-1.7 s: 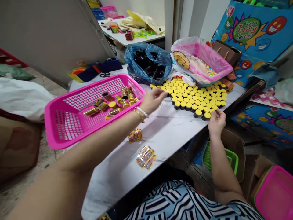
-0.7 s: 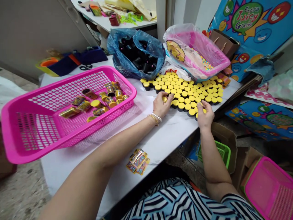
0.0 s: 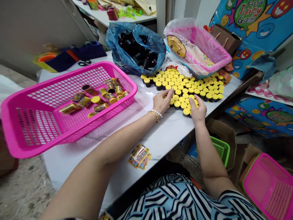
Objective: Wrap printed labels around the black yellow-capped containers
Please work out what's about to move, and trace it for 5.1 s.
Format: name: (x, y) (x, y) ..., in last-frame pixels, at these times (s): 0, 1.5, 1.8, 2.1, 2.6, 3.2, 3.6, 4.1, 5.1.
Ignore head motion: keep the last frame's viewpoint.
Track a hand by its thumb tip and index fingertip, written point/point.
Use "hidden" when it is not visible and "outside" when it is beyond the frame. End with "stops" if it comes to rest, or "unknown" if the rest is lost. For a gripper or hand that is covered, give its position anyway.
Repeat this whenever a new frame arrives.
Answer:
bunch of black yellow-capped containers: (183, 101) (169, 107) (164, 111) (160, 113) (159, 114) (162, 111) (161, 114) stops
black yellow-capped container: hidden hidden hidden hidden (147, 113) (147, 113) (142, 107) (134, 111) (109, 152)
left hand: (173, 89)/(173, 92) (160, 89)/(165, 94) (152, 92)/(157, 96) (142, 94)/(150, 98) (149, 101)/(150, 96) (158, 100)/(156, 100) (141, 100)/(145, 99) (137, 116)/(137, 111) (91, 202)/(96, 188)
right hand: (190, 98)/(194, 95) (178, 98)/(180, 95) (168, 100)/(170, 98) (170, 108)/(173, 100) (162, 118)/(171, 99) (172, 99)/(172, 96) (172, 100)/(172, 94) (188, 122)/(190, 116) (134, 165)/(133, 163)

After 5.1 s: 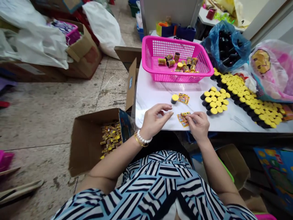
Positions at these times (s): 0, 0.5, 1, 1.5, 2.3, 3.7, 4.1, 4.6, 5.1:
black yellow-capped container: (174, 99) (174, 99) (174, 99) (174, 99) (174, 99) (170, 112) (173, 111) (166, 112) (171, 110)
printed label sleeve: (183, 119) (166, 123) (168, 119) (164, 119) (154, 117) (159, 111) (166, 110) (162, 110) (165, 107)
left hand: (173, 112)/(172, 109) (167, 118)/(168, 112) (156, 114)/(157, 115) (157, 119)/(158, 119) (153, 119)/(152, 119) (156, 106)/(158, 109) (155, 110)/(154, 104) (167, 115)/(168, 107) (173, 105)/(173, 107)
right hand: (188, 116)/(186, 115) (173, 122)/(174, 112) (169, 117)/(171, 124) (167, 119)/(168, 124) (159, 118)/(160, 119) (167, 115)/(172, 107) (169, 116)/(175, 107) (171, 118)/(170, 109) (172, 114)/(175, 98)

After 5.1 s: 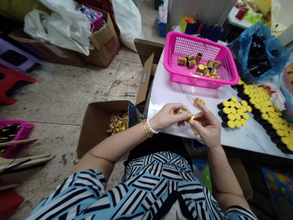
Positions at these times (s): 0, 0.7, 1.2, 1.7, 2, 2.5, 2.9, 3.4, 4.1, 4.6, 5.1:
black yellow-capped container: (188, 116) (192, 92) (188, 94) (188, 93) (190, 95) (190, 95) (189, 95) (191, 97) (191, 93) hidden hidden
printed label sleeve: (185, 113) (190, 89) (186, 93) (186, 92) (188, 94) (188, 93) (188, 94) (191, 96) (191, 91) hidden hidden
left hand: (195, 114)/(192, 114) (198, 94)/(194, 100) (194, 87)/(190, 97) (193, 92)/(192, 93) (194, 89)/(191, 93) (194, 90)/(191, 97) (195, 89)/(190, 98) (194, 89)/(191, 101) (191, 88)/(194, 95) (190, 87)/(188, 90) (196, 94)/(190, 98)
right hand: (190, 122)/(197, 105) (194, 101)/(198, 94) (192, 99)/(195, 91) (190, 98)/(193, 94) (193, 96)/(193, 92) (193, 98)/(195, 94) (193, 99)/(194, 94) (189, 105)/(194, 81) (188, 99)/(196, 80) (208, 86)/(209, 80) (203, 100)/(202, 99)

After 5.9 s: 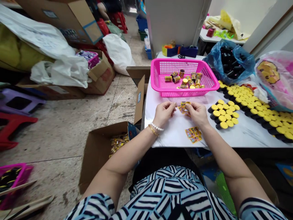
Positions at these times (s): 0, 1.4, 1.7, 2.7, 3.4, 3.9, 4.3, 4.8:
black yellow-capped container: (213, 108) (213, 108) (213, 108) (205, 113) (192, 109) (189, 108) (188, 109) (189, 106)
left hand: (179, 102)/(178, 107) (182, 107)/(181, 106) (182, 107)/(180, 108) (183, 110)/(182, 111) (180, 107)/(180, 107) (180, 106)/(181, 106) (179, 105)/(181, 106) (178, 104)/(178, 105)
right hand: (185, 104)/(184, 107) (185, 106)/(185, 114) (182, 109)/(181, 112) (205, 114)/(205, 112) (193, 110)/(194, 103) (189, 109)/(192, 106) (187, 113)/(191, 107) (191, 106)/(193, 104)

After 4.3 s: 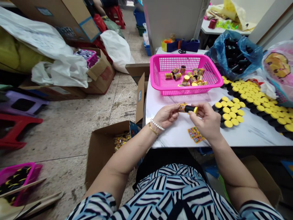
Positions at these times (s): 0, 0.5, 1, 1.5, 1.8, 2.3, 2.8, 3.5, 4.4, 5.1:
black yellow-capped container: (191, 109) (192, 106) (192, 107) (190, 107) (174, 118) (172, 122) (172, 122) (174, 123) (176, 99) (185, 96)
printed label sleeve: (182, 108) (181, 106) (181, 106) (181, 106) (178, 101) (168, 98) (167, 95) (170, 99) (171, 100) (177, 96)
left hand: (181, 104)/(183, 105) (180, 104)/(180, 104) (179, 102)/(179, 105) (181, 103)/(182, 104) (175, 94)/(179, 100) (170, 95)/(167, 100) (167, 93)/(166, 97) (168, 98)/(169, 98) (168, 96)/(169, 98) (167, 95)/(168, 95)
right hand: (190, 113)/(194, 107) (194, 106)/(196, 104) (189, 110)/(193, 105) (191, 110)/(195, 102) (177, 121)/(178, 114) (176, 109)/(178, 111) (174, 105)/(177, 104) (178, 123)/(177, 116) (180, 99)/(184, 95) (185, 97)/(191, 93)

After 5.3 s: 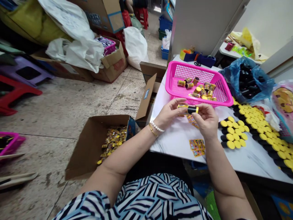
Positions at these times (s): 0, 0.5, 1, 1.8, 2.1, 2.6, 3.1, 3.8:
black yellow-capped container: (192, 110) (190, 110) (185, 112) stops
left hand: (187, 107)/(186, 102) (187, 108)/(188, 103) (189, 113)/(188, 109) (186, 106)/(184, 111) (187, 107)/(183, 115) (188, 110)/(184, 115) (187, 106)/(183, 115) (187, 107)/(179, 119)
right hand: (192, 112)/(197, 107) (190, 116)/(192, 106) (187, 117)/(189, 111) (186, 118)/(187, 108) (186, 117)/(187, 111) (187, 117)/(188, 115) stops

